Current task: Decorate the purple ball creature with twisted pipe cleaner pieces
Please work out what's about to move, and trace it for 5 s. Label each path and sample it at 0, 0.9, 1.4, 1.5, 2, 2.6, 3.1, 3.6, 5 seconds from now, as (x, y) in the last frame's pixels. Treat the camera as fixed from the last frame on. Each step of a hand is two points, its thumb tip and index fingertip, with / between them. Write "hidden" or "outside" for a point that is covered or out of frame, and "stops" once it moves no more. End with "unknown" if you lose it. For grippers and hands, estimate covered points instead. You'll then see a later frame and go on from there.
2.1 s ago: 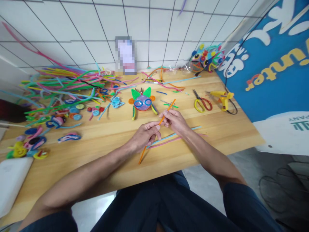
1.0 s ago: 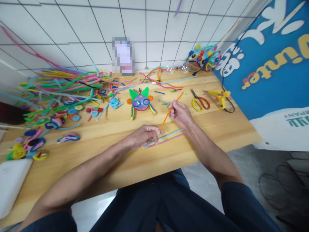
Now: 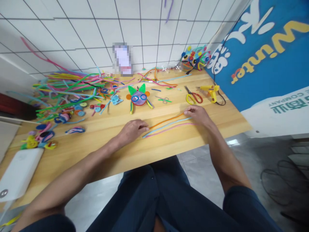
orange pipe cleaner: (167, 120) (165, 117) (169, 114) (171, 113) (170, 111) (168, 110) (165, 113) (168, 106) (171, 81)
light blue and pink pipe cleaner pair: (168, 126) (165, 119) (169, 115) (171, 115) (170, 113) (167, 112) (165, 114) (168, 109) (173, 82)
left hand: (148, 127)/(148, 129) (145, 126)/(144, 119) (149, 122)/(148, 113) (144, 117)/(146, 112) (141, 109)/(151, 109) (140, 103)/(152, 108) (156, 113)/(156, 111) (166, 113)/(163, 118) (164, 118)/(163, 120)
right hand: (185, 112)/(185, 113) (179, 116)/(177, 115) (186, 114)/(188, 105) (199, 111)/(198, 106) (203, 105)/(197, 104) (189, 104)/(183, 107) (175, 112)/(174, 113) (181, 105)/(182, 103) (168, 74)/(166, 83)

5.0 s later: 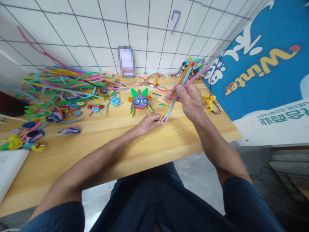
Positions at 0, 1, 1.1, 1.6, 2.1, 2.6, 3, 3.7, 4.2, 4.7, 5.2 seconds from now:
orange pipe cleaner: (177, 89) (166, 86) (169, 87) (177, 103) (185, 103) (182, 104) (178, 107) (176, 107) stops
light blue and pink pipe cleaner pair: (180, 90) (172, 91) (171, 92) (178, 105) (185, 105) (182, 106) (178, 108) (177, 109) stops
left hand: (166, 123)/(164, 125) (166, 120)/(165, 124) (166, 119)/(165, 124) (167, 119)/(165, 126) (159, 121)/(155, 122) (158, 122)/(159, 118) (157, 122)/(162, 117) (158, 123)/(160, 119) (160, 126)/(162, 122) stops
right hand: (178, 84)/(173, 90) (164, 91)/(160, 90) (158, 106)/(159, 103) (163, 113)/(163, 117) (174, 106)/(173, 110) (171, 108)/(171, 111) (169, 110)/(170, 113) (168, 111)/(167, 113) (168, 111)/(167, 113) stops

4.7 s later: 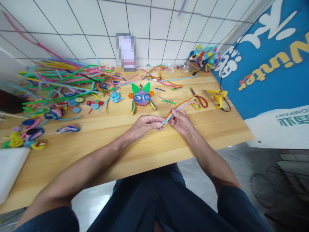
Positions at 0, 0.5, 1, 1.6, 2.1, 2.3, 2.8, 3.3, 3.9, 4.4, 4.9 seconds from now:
orange pipe cleaner: (179, 106) (179, 106) (180, 105) (189, 101) (185, 104) (186, 104) (183, 106) (182, 109) (175, 123) (174, 120) (171, 121)
light blue and pink pipe cleaner pair: (180, 108) (179, 108) (180, 107) (190, 104) (185, 106) (185, 106) (183, 108) (182, 111) (175, 126) (174, 122) (171, 123)
left hand: (163, 125)/(165, 122) (163, 126)/(165, 122) (164, 127)/(169, 125) (162, 124)/(160, 127) (159, 124)/(153, 128) (160, 124)/(153, 128) (159, 124)/(153, 128) (159, 125)/(153, 130) (154, 131)/(153, 135) (160, 122)/(158, 120) (154, 112)/(158, 114)
right hand: (172, 111)/(170, 112) (171, 112)/(170, 113) (170, 113)/(171, 115) (164, 115)/(167, 117) (203, 92)/(197, 100) (208, 88)/(202, 96) (209, 86)/(206, 95) (206, 91)/(205, 96) (160, 127)/(160, 127) (161, 118)/(162, 123) (158, 117)/(158, 123)

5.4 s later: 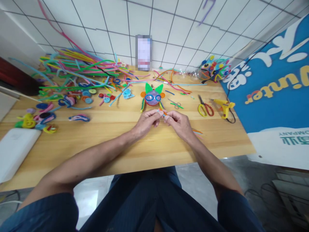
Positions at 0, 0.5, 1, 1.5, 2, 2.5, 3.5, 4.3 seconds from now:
orange pipe cleaner: (179, 122) (178, 122) (179, 122) (179, 123) (169, 119) (156, 113) (159, 113) (165, 136)
light blue and pink pipe cleaner pair: (178, 124) (177, 124) (177, 125) (178, 125) (167, 120) (155, 114) (157, 116) (163, 139)
left hand: (165, 113)/(166, 115) (165, 113)/(165, 117) (165, 114)/(165, 119) (164, 112)/(164, 117) (153, 94)/(151, 99) (133, 82)/(136, 87) (137, 78)/(134, 83) (140, 101)/(137, 103)
right hand: (166, 117)/(165, 121) (164, 115)/(165, 118) (166, 117)/(166, 119) (163, 117)/(165, 119) (169, 123)/(166, 124) (167, 132)/(163, 136) (172, 136)/(167, 140) (180, 160)/(174, 159)

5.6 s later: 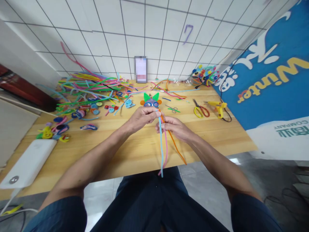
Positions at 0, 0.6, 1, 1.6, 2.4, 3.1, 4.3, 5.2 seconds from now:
orange pipe cleaner: (172, 138) (163, 122) (155, 115) (146, 110) (145, 107) (148, 111) (188, 108) (211, 97)
light blue and pink pipe cleaner pair: (163, 142) (162, 125) (153, 117) (144, 113) (143, 110) (147, 113) (187, 109) (189, 113)
left hand: (163, 114)/(160, 119) (151, 102)/(149, 108) (135, 91)/(136, 94) (125, 84)/(126, 86) (121, 86)/(125, 87) (127, 85)/(128, 87) (168, 126)/(166, 128) (165, 131)/(167, 135)
right hand: (159, 127)/(159, 127) (160, 125)/(159, 129) (159, 129)/(161, 135) (159, 136)/(163, 140) (162, 138)/(163, 140) (168, 136)/(167, 141) (189, 110)/(186, 114) (209, 94)/(206, 95)

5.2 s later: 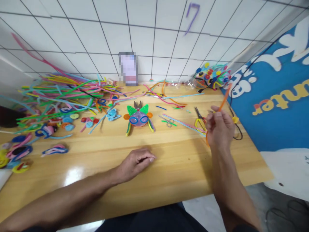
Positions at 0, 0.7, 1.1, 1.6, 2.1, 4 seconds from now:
orange pipe cleaner: (218, 113) (181, 146) (178, 140) (175, 120) (161, 115) (175, 148)
left hand: (153, 159)/(155, 162) (153, 158)/(154, 145) (150, 151)/(149, 156) (144, 144)/(149, 150) (144, 141)/(148, 148) (129, 144)/(128, 147)
right hand: (216, 110)/(212, 108) (170, 149)/(166, 148) (189, 139)/(186, 138) (146, 137)/(151, 137) (159, 130)/(162, 138) unknown

